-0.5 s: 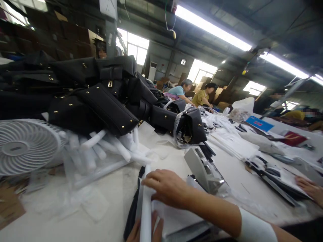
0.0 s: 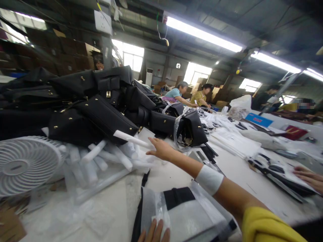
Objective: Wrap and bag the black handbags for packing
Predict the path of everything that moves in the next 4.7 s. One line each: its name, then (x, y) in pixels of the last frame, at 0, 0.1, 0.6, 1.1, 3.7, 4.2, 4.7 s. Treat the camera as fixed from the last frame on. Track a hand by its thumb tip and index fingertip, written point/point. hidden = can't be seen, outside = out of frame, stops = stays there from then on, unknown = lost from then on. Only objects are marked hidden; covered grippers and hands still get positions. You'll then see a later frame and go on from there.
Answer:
white foam tube: (134, 140) (134, 150) (136, 149) stops
black handbag with white wrapping: hidden hidden (183, 228) (184, 226) (219, 181) stops
black shoulder strap: hidden hidden hidden hidden (217, 149) (212, 149) (242, 141)
right hand: (147, 152)/(147, 139) (154, 159)/(152, 148) outside/(201, 226) (226, 210)/(215, 199) (215, 150)/(214, 153) (214, 149)/(215, 149) (246, 142)/(241, 145)

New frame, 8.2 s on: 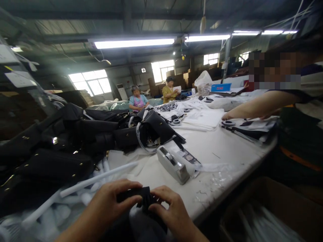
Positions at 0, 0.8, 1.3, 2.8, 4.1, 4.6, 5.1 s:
black handbag with white wrapping: (139, 222) (140, 225) (139, 225) (139, 230) (140, 235) (141, 240) (139, 240)
black shoulder strap: (132, 195) (145, 199) (149, 198) (154, 201) (149, 201) (157, 205) (162, 203)
left hand: (140, 195)/(143, 187) (143, 204)/(150, 198) (144, 200)/(146, 197) (143, 204)/(145, 207) (150, 205)/(156, 194) (151, 210)/(151, 205) (148, 210)/(153, 201)
right hand: (149, 209)/(147, 196) (150, 207)/(150, 195) (149, 207)/(150, 194) (147, 209)/(150, 197) (155, 206)/(153, 195) (172, 202)/(173, 198) (185, 199)/(181, 197)

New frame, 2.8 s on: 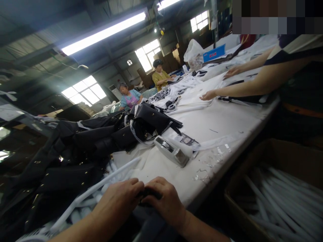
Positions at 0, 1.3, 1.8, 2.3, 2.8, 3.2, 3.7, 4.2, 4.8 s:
black handbag with white wrapping: (144, 216) (146, 221) (150, 225) (148, 225) (135, 227) (132, 224) (132, 226) (133, 234) outside
black shoulder strap: (147, 192) (142, 193) (153, 193) (158, 190) (146, 190) (143, 187) (143, 190) (140, 194) (128, 211)
left hand: (137, 197)/(140, 199) (144, 197)/(149, 185) (146, 200)/(146, 195) (144, 201)/(147, 192) (140, 189)/(145, 186) (142, 180)/(143, 179) (142, 187)/(142, 186) (140, 196)/(139, 191) (129, 215)/(128, 207)
right hand: (141, 201)/(142, 190) (149, 196)/(147, 187) (169, 187)/(169, 184) (181, 182)/(177, 181) (155, 195)/(150, 187) (153, 186)/(147, 184) (149, 194)/(146, 185) (146, 198)/(143, 192) (137, 214)/(134, 210)

